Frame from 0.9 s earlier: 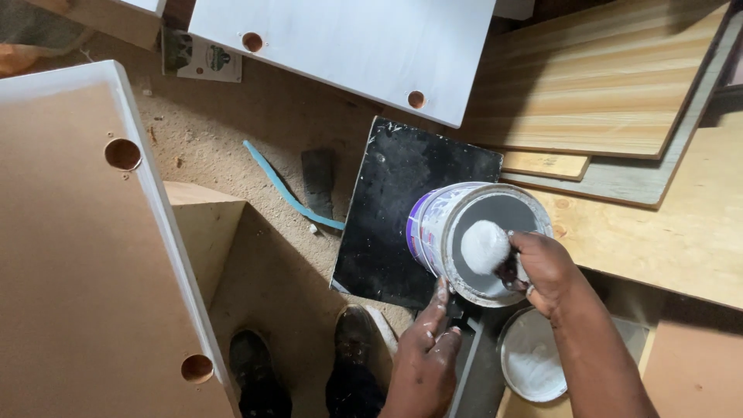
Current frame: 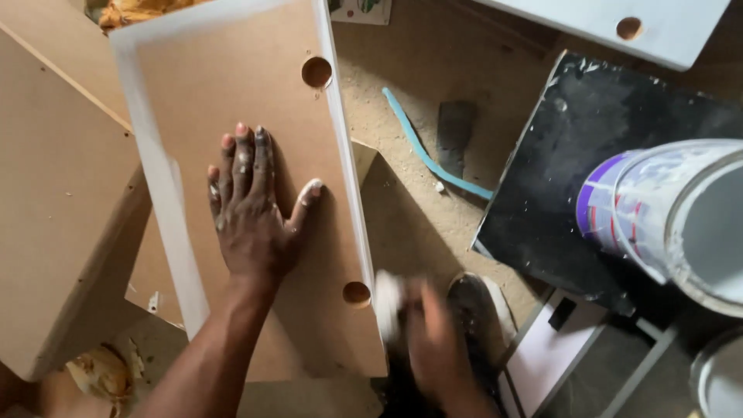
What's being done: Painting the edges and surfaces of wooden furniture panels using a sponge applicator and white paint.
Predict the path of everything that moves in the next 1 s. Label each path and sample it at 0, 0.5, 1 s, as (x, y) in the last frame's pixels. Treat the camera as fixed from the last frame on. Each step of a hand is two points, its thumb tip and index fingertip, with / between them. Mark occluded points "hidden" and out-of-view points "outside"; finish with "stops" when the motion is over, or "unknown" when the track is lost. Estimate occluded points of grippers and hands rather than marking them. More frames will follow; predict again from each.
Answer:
white paint-soaked sponge applicator: (389, 305) (417, 361) (381, 311)
right hand: (408, 307)/(400, 301) (421, 356)/(421, 359) (397, 298)/(397, 310)

